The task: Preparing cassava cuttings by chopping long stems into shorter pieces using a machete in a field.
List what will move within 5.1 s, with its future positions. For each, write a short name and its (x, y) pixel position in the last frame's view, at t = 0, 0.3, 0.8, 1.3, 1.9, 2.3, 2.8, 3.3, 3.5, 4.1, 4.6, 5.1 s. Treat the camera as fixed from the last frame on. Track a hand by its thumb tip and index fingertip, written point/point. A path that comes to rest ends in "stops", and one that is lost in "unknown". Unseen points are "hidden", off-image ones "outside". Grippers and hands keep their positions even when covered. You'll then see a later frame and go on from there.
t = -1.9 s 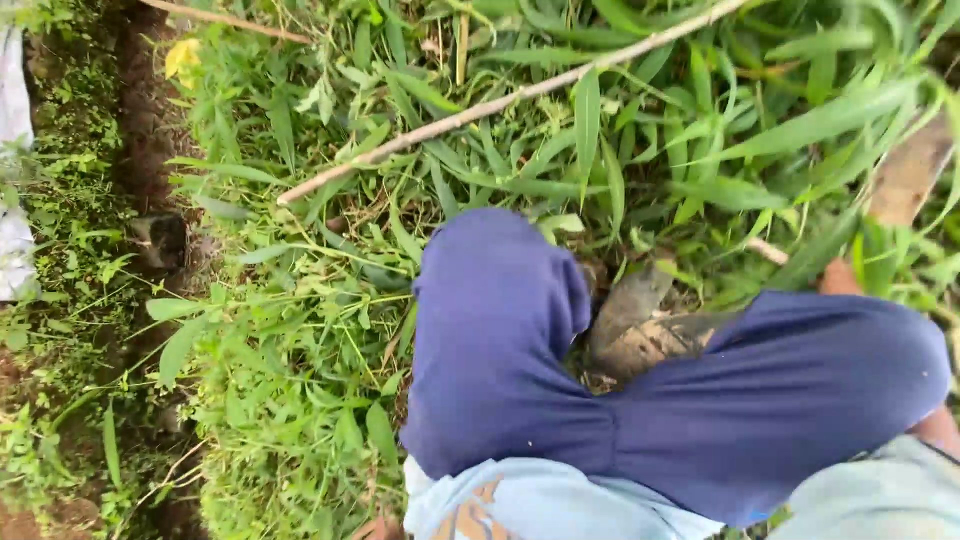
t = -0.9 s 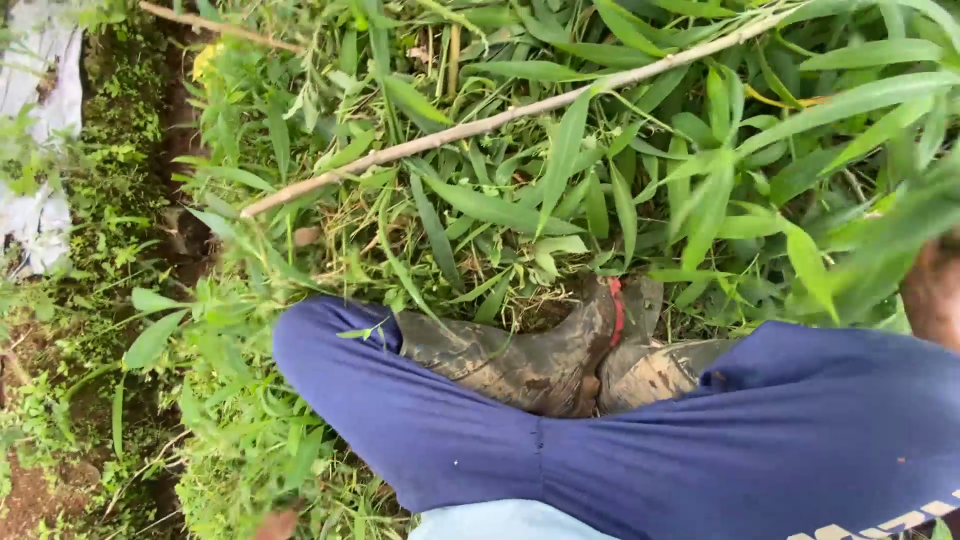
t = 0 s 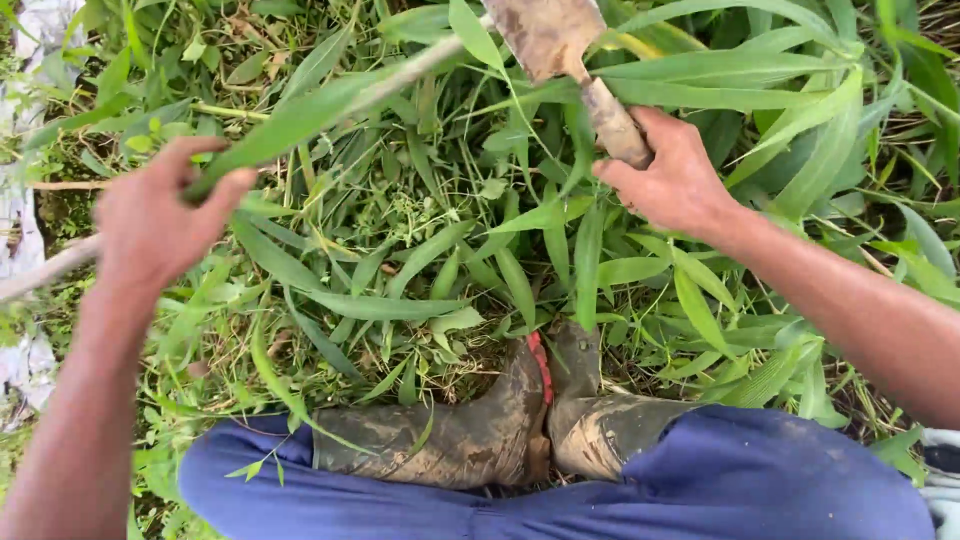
machete with wooden handle: (561, 54) (463, 66) (539, 71) (521, 145) (478, 176) stops
long cassava stem: (195, 192) (156, 286) (189, 256) (140, 265) (168, 344) (181, 412) (312, 387) (327, 424) (333, 420) (331, 414) (318, 406) (342, 412)
bunch of cassava leaves: hidden hidden (363, 55) (425, 69) (382, 90) (412, 128) (244, 113) (392, 135) (359, 132) (354, 141) (270, 118) (364, 141)
left hand: (248, 174)/(221, 149) (132, 317)/(110, 324) (279, 149)/(242, 130) (211, 124)/(226, 141) (299, 185)/(315, 191) (377, 212)/(378, 249) (339, 228)/(359, 264) (393, 256)/(408, 282) (401, 259)/(411, 276) (392, 220)/(414, 223) (353, 181)/(367, 191) (399, 234)/(373, 206)
right hand: (607, 173)/(609, 147) (524, 169)/(525, 154) (557, 162)/(558, 155) (541, 220)/(549, 216) (417, 114)/(440, 119) (424, 169)/(434, 174) (421, 151)/(426, 142) (424, 124)/(422, 98) (422, 122)/(410, 95) (411, 120)/(405, 126) (424, 141)/(417, 129) (425, 170)/(422, 139)

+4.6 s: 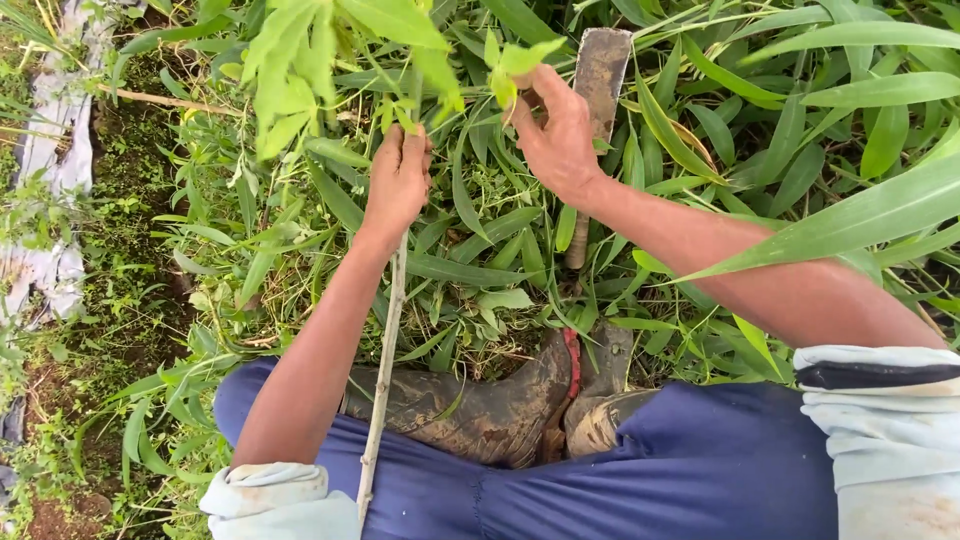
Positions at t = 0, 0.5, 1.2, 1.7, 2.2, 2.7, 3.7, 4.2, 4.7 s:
long cassava stem: (387, 357) (405, 369) (403, 351) (406, 359) (406, 361) (408, 361) (409, 361) (405, 363) (388, 352)
bunch of cassava leaves: (345, 52) (434, 92) (379, 81) (384, 68) (416, 83) (416, 84) (452, 100) (451, 117) (403, 78)
left hand: (416, 134)/(427, 146) (452, 197)/(429, 163) (453, 141)/(442, 110) (460, 130)/(442, 92) (459, 131)/(442, 102) (460, 130)/(427, 89) (458, 140)/(443, 111) (440, 134)/(426, 103) (416, 130)/(402, 105)
right hand: (502, 98)/(498, 84) (495, 131)/(499, 97) (483, 129)/(484, 122) (473, 127)/(476, 110) (479, 126)/(473, 87) (480, 131)/(482, 75) (471, 97)/(464, 83) (478, 97)/(468, 87) (481, 95)/(490, 84)

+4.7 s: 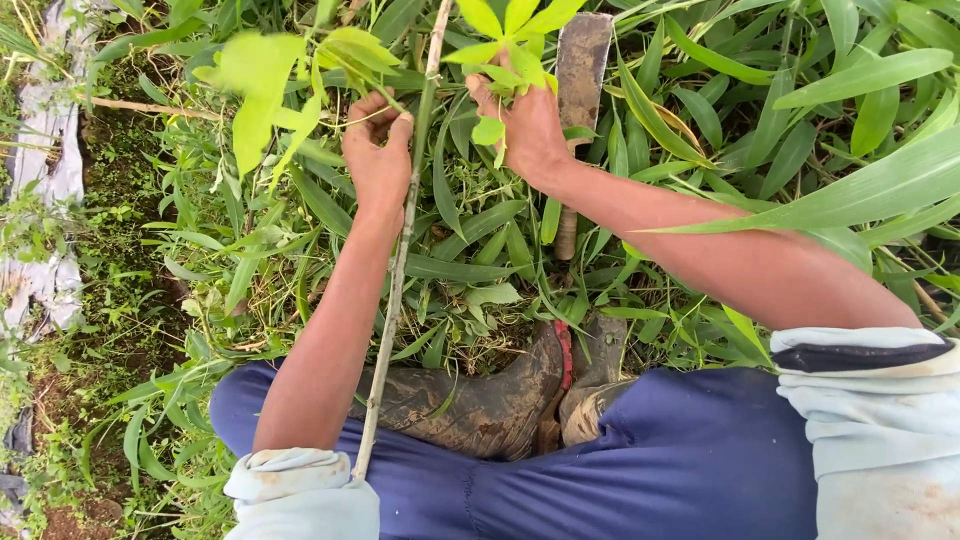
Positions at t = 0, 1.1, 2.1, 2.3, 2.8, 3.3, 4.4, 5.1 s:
bunch of cassava leaves: (390, 67) (396, 74) (395, 55) (383, 48) (474, 84) (484, 54) (456, 55) (471, 56)
left hand: (406, 121)/(391, 96) (448, 97)/(441, 94) (433, 126)/(453, 131) (435, 122)/(439, 119) (450, 95)/(407, 64) (430, 86)/(416, 63) (439, 95)/(412, 67) (427, 89)/(420, 90)
right hand: (470, 83)/(479, 71) (466, 116)/(463, 105) (482, 78)/(496, 43) (485, 73)/(506, 42) (460, 90)/(456, 86) (433, 86)/(426, 70) (488, 87)/(487, 92) (442, 78)/(443, 82)

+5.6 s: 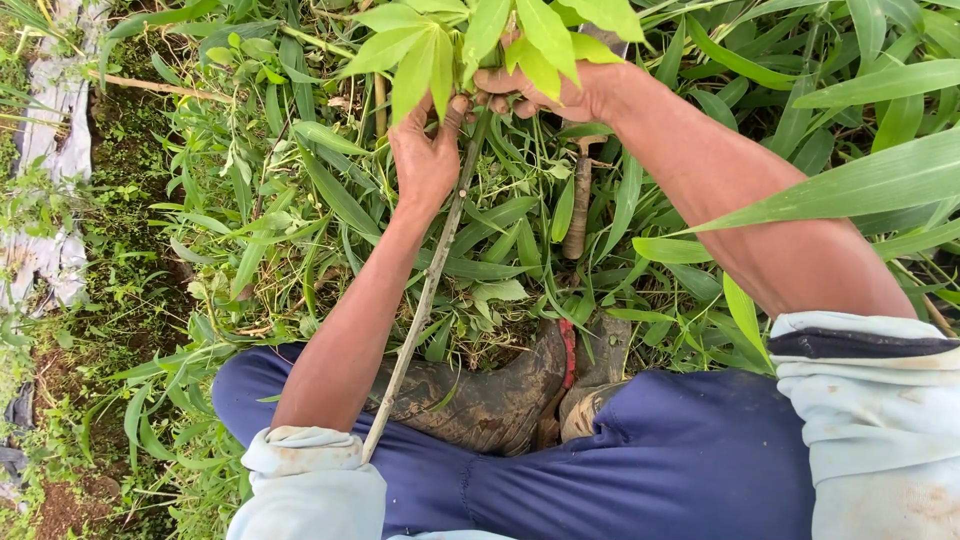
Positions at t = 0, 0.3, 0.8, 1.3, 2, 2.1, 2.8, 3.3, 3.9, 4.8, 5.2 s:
long cassava stem: (408, 345) (403, 341) (404, 340) (403, 343) (401, 345) (401, 346) (364, 353) (364, 349) (379, 346) (311, 394) (315, 393)
bunch of cassava leaves: (487, 37) (476, 27) (500, 46) (493, 65) (501, 78) (506, 86) (566, 60) (522, 65) (541, 70) (472, 33) (364, 36)
left hand: (463, 104)/(458, 86) (448, 98)/(446, 95) (451, 100)/(442, 99) (452, 107)/(447, 95) (442, 106)/(424, 93) (446, 118)/(427, 89) (430, 120)/(449, 117) (424, 109)/(439, 115) (453, 112)/(451, 113) (289, 232)/(280, 224) (301, 247)/(280, 237)
right hand: (475, 84)/(467, 77) (477, 81)/(474, 83) (479, 79)/(478, 89) (552, 103)/(545, 113) (570, 165)/(560, 177) (559, 152)/(548, 167) (478, 74)/(467, 102) (450, 78)/(440, 116) (465, 93)/(459, 92) (434, 56)/(427, 70) (426, 74)/(427, 71)

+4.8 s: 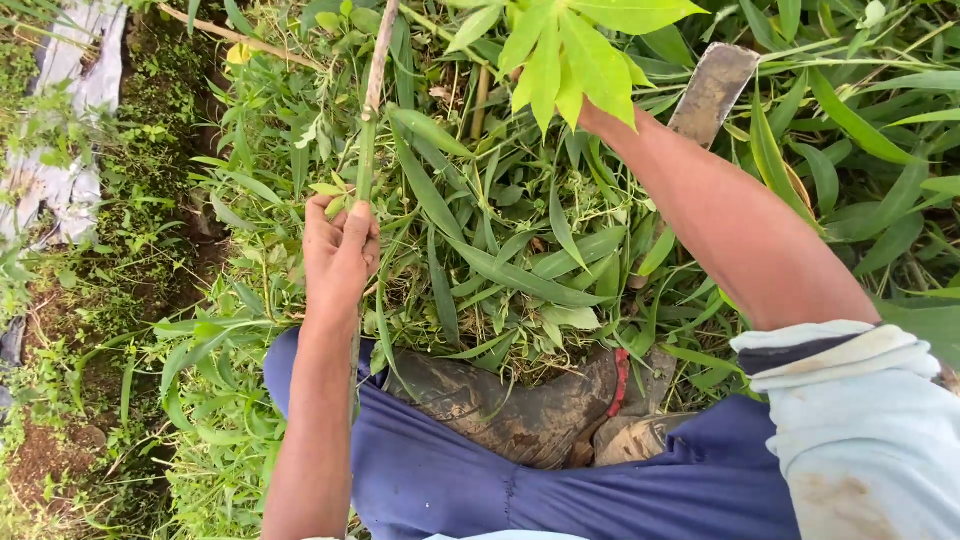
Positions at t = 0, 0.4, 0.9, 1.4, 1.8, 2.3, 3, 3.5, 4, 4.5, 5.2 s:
machete with wooden handle: (687, 143) (687, 143) (687, 143) (687, 143) (687, 143) (687, 143) (664, 128) (622, 118) (646, 142) outside outside
long cassava stem: (355, 368) (357, 366) (377, 369) (427, 358) (437, 305) (454, 304) (299, 276) (290, 198) (338, 217) (477, 199) (619, 300)
bunch of cassava leaves: (570, 45) (473, 31) (466, 37) (452, 40) stops
left hand: (359, 206)/(352, 196) (367, 223)/(346, 210) (400, 213)/(382, 205) (471, 231)/(466, 218) (463, 259)/(474, 284) (498, 197)/(498, 224) (442, 133)/(415, 150) (440, 103)/(404, 115) (449, 145)/(414, 163) (507, 199)/(462, 193) (829, 111)/(889, 8)
right hand: (517, 60)/(506, 72) (511, 76)/(508, 73) (555, 55)/(559, 28) (482, 128)/(481, 138) (578, 84)/(570, 93) (642, 215)/(659, 217) (669, 183)/(678, 172) (639, 151)/(645, 164) (641, 187)/(659, 194) outside (891, 187)/(910, 167)

